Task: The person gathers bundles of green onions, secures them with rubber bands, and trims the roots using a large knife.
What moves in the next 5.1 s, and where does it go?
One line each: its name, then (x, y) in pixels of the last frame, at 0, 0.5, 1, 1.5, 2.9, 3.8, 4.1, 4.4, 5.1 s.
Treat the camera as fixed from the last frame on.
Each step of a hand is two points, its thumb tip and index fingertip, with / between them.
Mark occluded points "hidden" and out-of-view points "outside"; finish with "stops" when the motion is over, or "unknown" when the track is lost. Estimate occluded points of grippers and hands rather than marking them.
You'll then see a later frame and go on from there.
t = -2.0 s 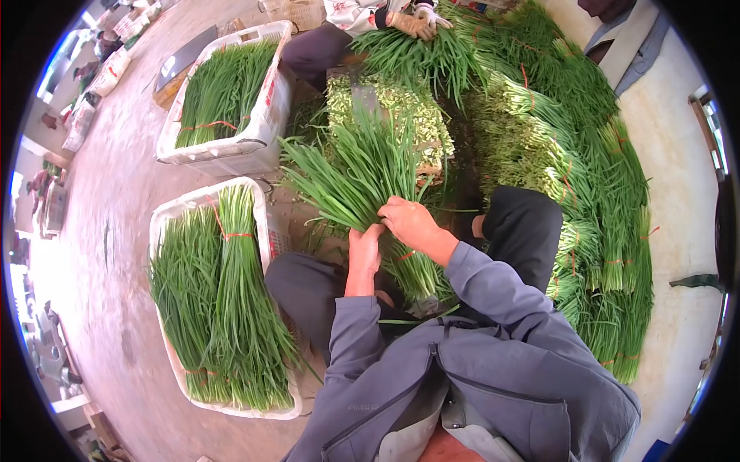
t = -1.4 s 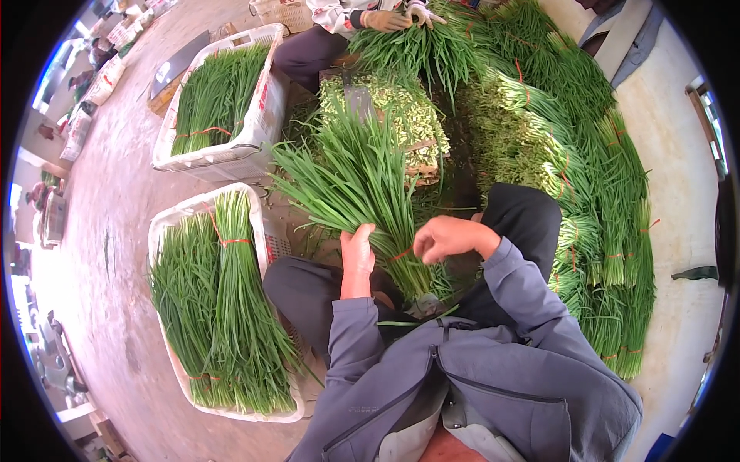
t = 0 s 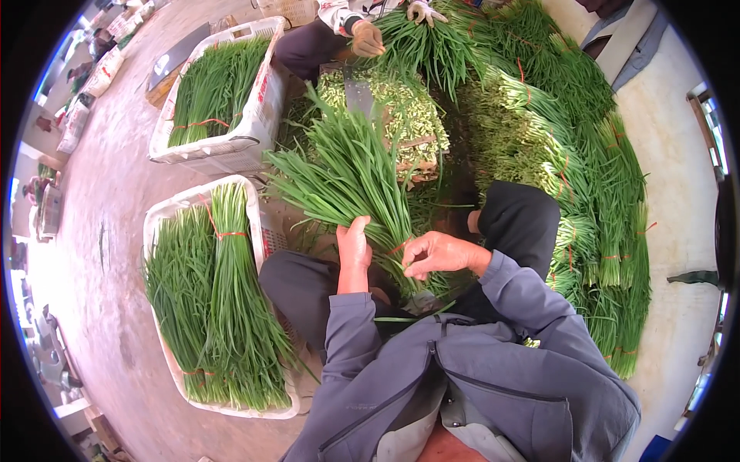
bundle of green onions with red band: (364, 199) (369, 196) (372, 186) (364, 197) (350, 204) (356, 184) stops
left hand: (365, 217)/(358, 204) (344, 205)/(357, 192) (366, 204)/(361, 199) (372, 211)/(361, 199) (353, 211)/(346, 203) (371, 210)/(360, 203) (372, 212)/(361, 203) (374, 215)/(363, 206) (375, 219)/(367, 209)
right hand: (408, 275)/(408, 274) (389, 208)/(388, 202) (390, 205)/(403, 179) (381, 217)/(388, 190) (461, 174)/(460, 179) (342, 193)/(342, 193) (346, 196)/(347, 190) (354, 192)/(367, 195) (365, 254)/(359, 249)

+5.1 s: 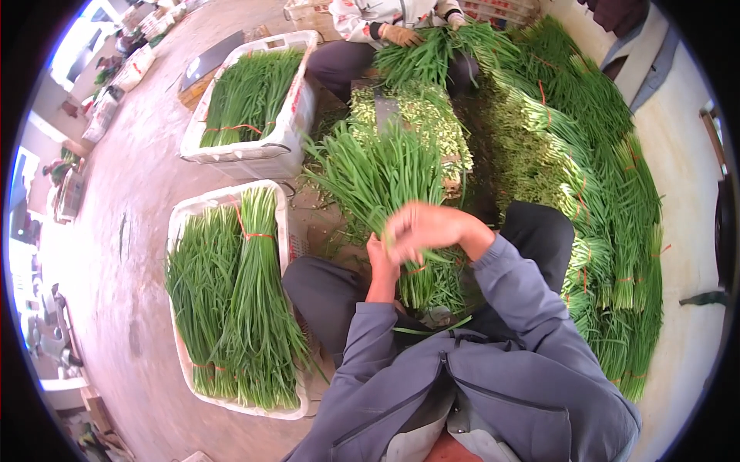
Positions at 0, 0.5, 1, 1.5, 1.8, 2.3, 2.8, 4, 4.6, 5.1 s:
bundle of green onions with red band: (387, 199) (401, 199) (405, 197) (409, 199) (404, 195) (405, 194) (404, 200) (409, 194) (414, 198) (434, 209)
left hand: (403, 232)/(395, 222) (415, 230)/(403, 222) (417, 231)/(406, 223) (420, 233)/(409, 223) (415, 231)/(405, 222) (408, 232)/(397, 213) (414, 237)/(405, 220) (419, 242)/(410, 224) (421, 243)/(413, 224) (425, 243)/(420, 229)
right hand: (394, 260)/(387, 256) (362, 153)/(356, 151) (371, 149)/(375, 152) (346, 171)/(353, 168) (411, 159)/(415, 170) (462, 241)/(467, 246) (438, 164)/(439, 171) (445, 135)/(446, 134) (431, 134)/(428, 143) (403, 169)/(402, 163)

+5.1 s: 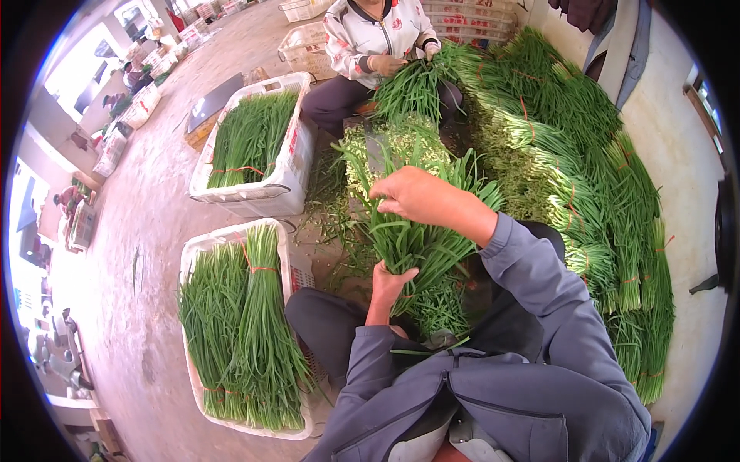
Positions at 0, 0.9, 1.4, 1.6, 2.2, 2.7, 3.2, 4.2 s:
bundle of green onions with red band: (414, 237) (419, 226) (412, 242) (426, 220) (382, 232) (377, 233) (390, 239) (390, 232)
left hand: (414, 270)/(409, 258) (415, 270)/(409, 259) (413, 269)/(405, 257) (413, 269)/(405, 256) (381, 263)/(374, 242) (382, 268)/(377, 245) (390, 275)/(386, 251) (385, 268)/(384, 245)
right hand: (375, 204)/(374, 198) (354, 134)/(361, 149) (358, 194)/(347, 198) (340, 233)/(335, 229) (442, 313)/(430, 309) (425, 224)/(418, 220) (405, 202)/(396, 196) (468, 278)/(450, 281)

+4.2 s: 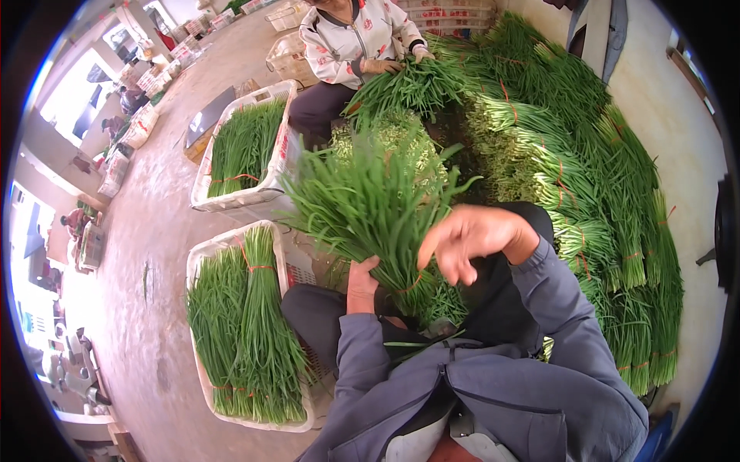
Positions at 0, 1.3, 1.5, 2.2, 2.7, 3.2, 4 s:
bundle of green onions with red band: (379, 222) (356, 236) (358, 234) (359, 240) (360, 239) (364, 228) (383, 228)
left hand: (377, 256)/(375, 235) (362, 240)/(360, 233) (361, 239)/(358, 233) (350, 240)/(352, 235) (353, 241)/(352, 234) (361, 241)/(370, 228) (374, 243)/(369, 238)
right hand: (443, 256)/(428, 261) (375, 259)/(375, 238) (374, 254)/(375, 238) (413, 253)/(417, 242) (401, 269)/(404, 266) (398, 267)/(405, 247) (397, 226)/(401, 216)

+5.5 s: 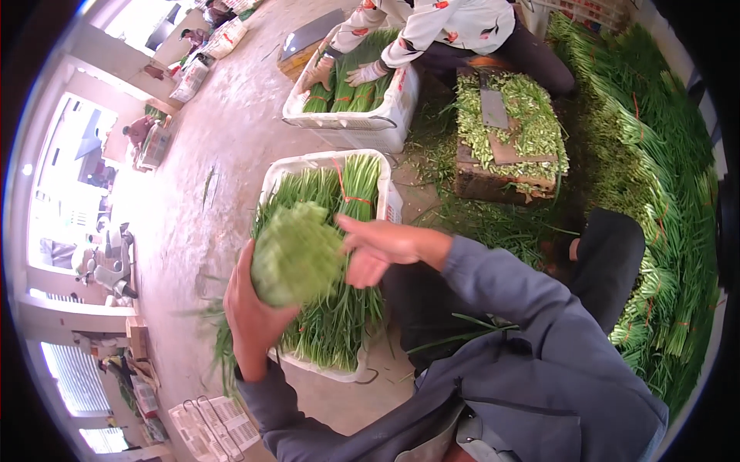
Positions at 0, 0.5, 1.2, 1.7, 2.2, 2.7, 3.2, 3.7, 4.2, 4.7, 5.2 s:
bundle of green onions with red band: (291, 260) (315, 231) (332, 238) (355, 219) (359, 191) (352, 240) (328, 244) stops
bundle of green onions with red band: (688, 294) (688, 294) (688, 294) (688, 294) (687, 305) (682, 296) (670, 268) (476, 213) (457, 219) stops
left hand: (293, 285)/(256, 246) (326, 204)/(306, 199) (337, 201)/(338, 198) (388, 187)/(387, 179) (371, 187)/(367, 178) (358, 214)/(359, 202) (580, 285)/(585, 251) (466, 209)/(483, 201) (427, 220)/(470, 201) (433, 231)/(472, 213) (433, 225)/(468, 205)
right hand: (345, 220)/(342, 259) (494, 228)/(465, 250) (508, 233)/(486, 230) (612, 385)/(609, 389) (669, 322)/(685, 322) (665, 315)/(677, 313) (654, 315)/(637, 291) (503, 256)/(513, 245) (531, 238)/(537, 221) (560, 233)/(559, 232) (507, 252)/(500, 247)

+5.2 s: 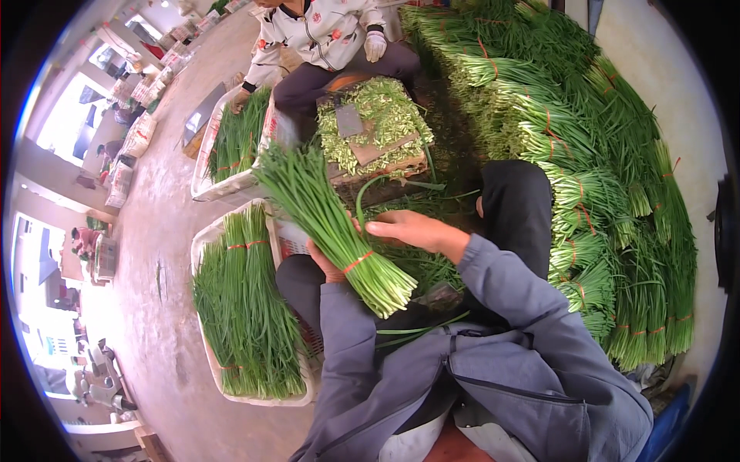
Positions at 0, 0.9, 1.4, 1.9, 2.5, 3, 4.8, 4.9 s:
left hand: (306, 235)/(336, 207) (308, 230)/(331, 207) (303, 234)/(329, 206) (314, 222)/(327, 209) (324, 214)/(334, 206) (324, 216)/(333, 208) (327, 213)/(319, 212) (328, 212)/(319, 211)
right hand: (372, 230)/(379, 230) (398, 217)/(394, 217) (374, 238)/(377, 229) (402, 233)/(400, 227) (422, 277)/(420, 269) (400, 268)/(400, 264) (383, 253)/(388, 242) (383, 250)/(387, 242)

